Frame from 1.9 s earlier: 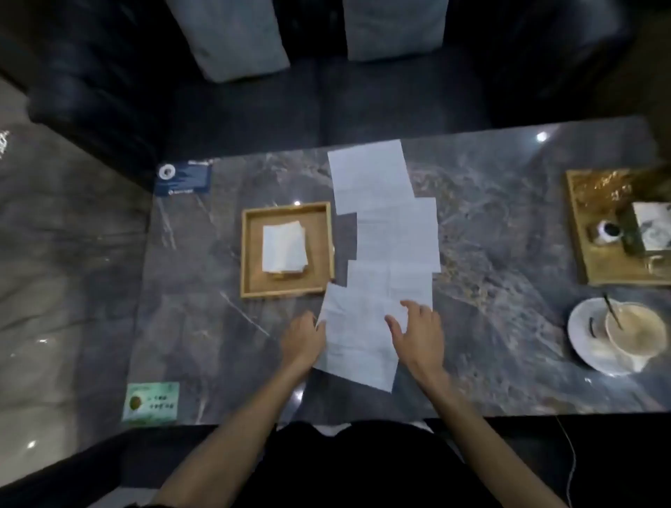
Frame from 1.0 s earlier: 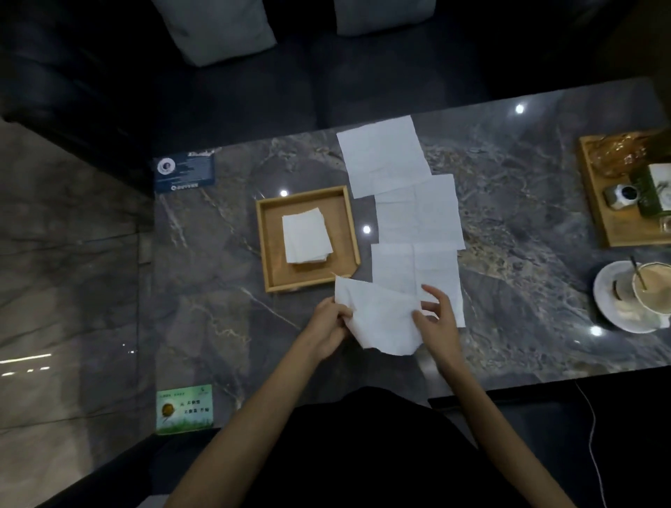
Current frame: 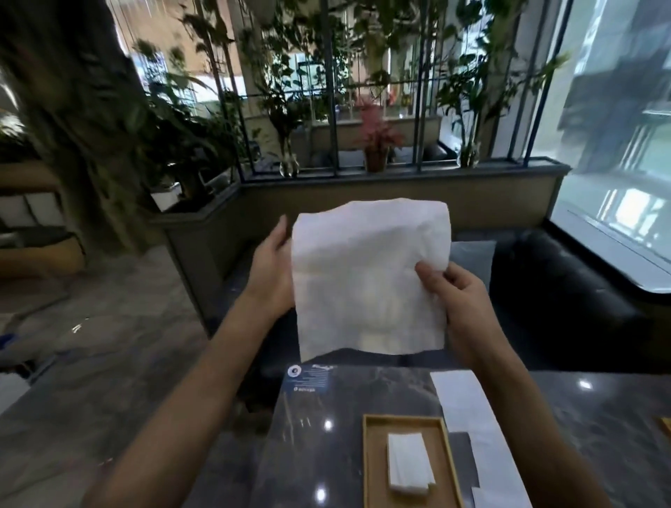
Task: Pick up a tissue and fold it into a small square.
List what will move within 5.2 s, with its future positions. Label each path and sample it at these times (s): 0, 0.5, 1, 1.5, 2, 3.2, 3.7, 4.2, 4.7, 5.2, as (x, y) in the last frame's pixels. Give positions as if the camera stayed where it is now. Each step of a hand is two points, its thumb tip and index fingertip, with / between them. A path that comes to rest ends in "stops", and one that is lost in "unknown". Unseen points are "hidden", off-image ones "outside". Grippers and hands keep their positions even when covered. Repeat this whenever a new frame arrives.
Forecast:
white paper tissue: (371, 278) (438, 286) (469, 242) (455, 211) (437, 209) (418, 204) (401, 209) (401, 207) (405, 212) (421, 212)
left hand: (292, 219)/(333, 219) (386, 254)/(396, 264) (411, 227)/(409, 216) (383, 203)/(402, 195) (360, 195)/(381, 190) (415, 168)/(417, 173) (394, 180)/(393, 179) (375, 178)/(374, 177) (372, 180)/(377, 170) (399, 185)/(402, 179)
right hand: (419, 266)/(410, 264) (489, 254)/(476, 265) (519, 224)/(505, 214) (505, 201)/(498, 188) (493, 184)/(486, 184) (439, 123)/(426, 84) (431, 187)/(431, 176) (426, 180)/(434, 153) (428, 183)/(424, 170) (449, 162)/(438, 155)

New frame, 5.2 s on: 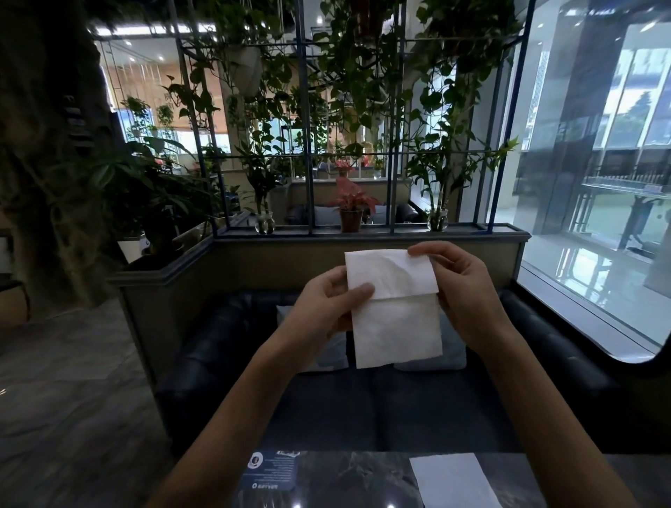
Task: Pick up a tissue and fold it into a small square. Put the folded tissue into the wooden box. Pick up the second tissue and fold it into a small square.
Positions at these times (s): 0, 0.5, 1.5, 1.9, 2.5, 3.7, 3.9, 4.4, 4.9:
white paper tissue: (394, 307) (393, 293) (390, 312) (377, 347) outside outside stops
white paper tissue: hidden hidden hidden outside outside outside outside outside (468, 506)
left hand: (370, 278)/(374, 268) (369, 282)/(368, 259) (366, 302)/(365, 289) (363, 346)/(366, 347) outside outside outside outside (427, 490)/(431, 474)
right hand: (421, 253)/(411, 247) (413, 281)/(406, 262) (410, 298)/(414, 265) (392, 346)/(385, 334) outside outside outside outside (468, 504)/(459, 475)

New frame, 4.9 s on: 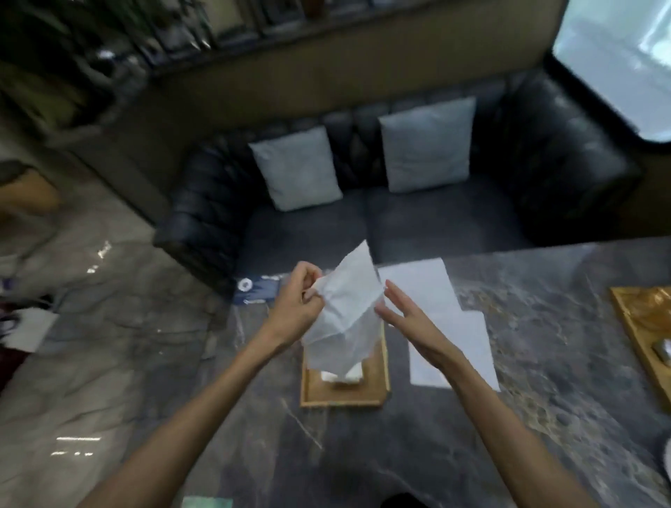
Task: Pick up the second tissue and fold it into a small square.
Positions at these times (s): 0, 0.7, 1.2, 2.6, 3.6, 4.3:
white paper tissue: (344, 311) (133, 100) (131, 24) outside outside outside
left hand: (315, 301)/(321, 287) outside outside outside outside outside
right hand: (372, 304)/(378, 280) (140, 10)/outside outside outside outside outside

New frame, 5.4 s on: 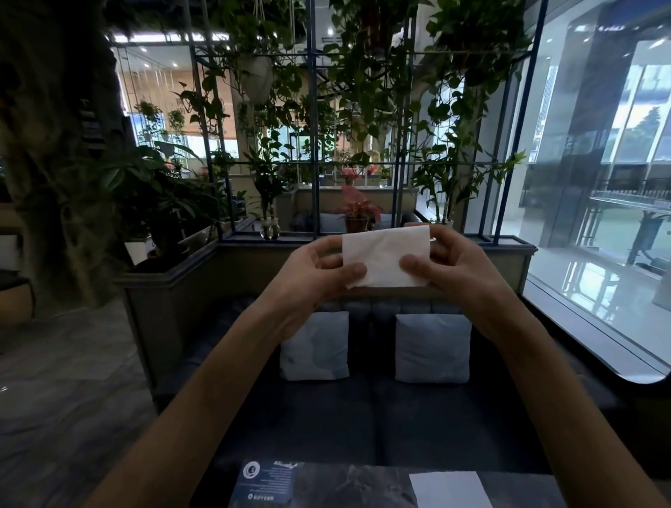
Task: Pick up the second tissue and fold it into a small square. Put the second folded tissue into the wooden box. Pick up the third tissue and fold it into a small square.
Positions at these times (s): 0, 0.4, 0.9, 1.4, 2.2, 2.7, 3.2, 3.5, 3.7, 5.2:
white paper tissue: (386, 257) (389, 293) (358, 374) outside outside outside stops
white paper tissue: hidden hidden outside outside outside outside outside outside outside (411, 397)
left hand: (365, 269)/(361, 244) (367, 309)/(376, 295) (352, 381)/(351, 375) outside outside outside outside outside outside/(480, 506) (341, 345)/(395, 369)
right hand: (403, 262)/(406, 232) (394, 283)/(380, 295) (369, 373)/(367, 362) outside outside outside outside outside outside (456, 360)/(445, 362)

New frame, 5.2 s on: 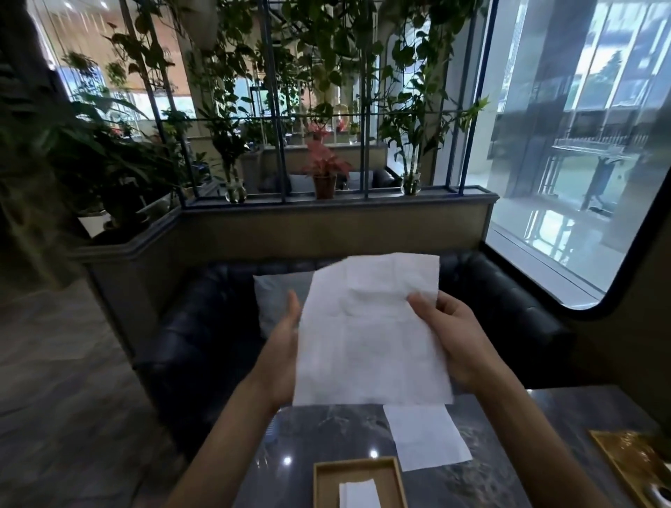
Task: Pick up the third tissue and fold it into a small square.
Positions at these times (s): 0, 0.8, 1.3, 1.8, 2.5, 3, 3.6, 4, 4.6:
white paper tissue: (371, 331) (380, 278) (374, 235) (370, 235) (359, 272) (363, 259) (386, 269) (381, 264) (363, 260)
left hand: (302, 289)/(353, 307) (313, 252)/(327, 239) (290, 221)/(307, 205) (283, 223)/(304, 214) (306, 252)/(309, 222) (339, 233)/(349, 230) (332, 228)/(355, 230) (348, 242)/(351, 226) (324, 245)/(326, 228)
right hand: (408, 292)/(401, 297) (436, 249)/(422, 243) (455, 211)/(450, 213) (448, 199)/(439, 201) (369, 199)/(344, 181) (403, 207)/(395, 177) (401, 220)/(393, 198) (409, 203)/(390, 187) (371, 236)/(369, 228)

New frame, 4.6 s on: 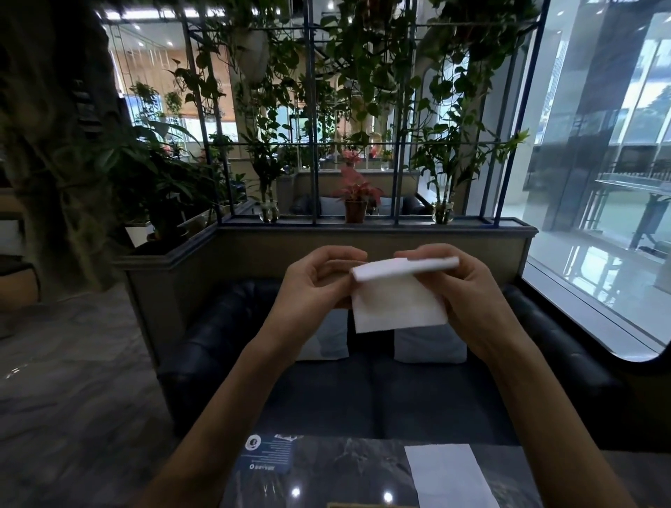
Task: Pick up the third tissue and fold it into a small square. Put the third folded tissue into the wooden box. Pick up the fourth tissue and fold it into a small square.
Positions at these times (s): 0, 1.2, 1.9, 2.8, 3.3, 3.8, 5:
white paper tissue: (401, 293) (382, 349) outside outside stops
white paper tissue: (450, 477) (450, 477) (450, 477) (450, 477) (454, 488) (434, 435) (397, 367)
left hand: (361, 275)/(364, 258) (373, 341)/(374, 344) outside (385, 494)/(379, 487) (429, 498)/(424, 499) (418, 418)/(422, 410) (343, 321)/(364, 326)
right hand: (410, 269)/(409, 261) (393, 314)/(395, 290) outside outside outside (480, 478)/(481, 479) (462, 331)/(447, 331)

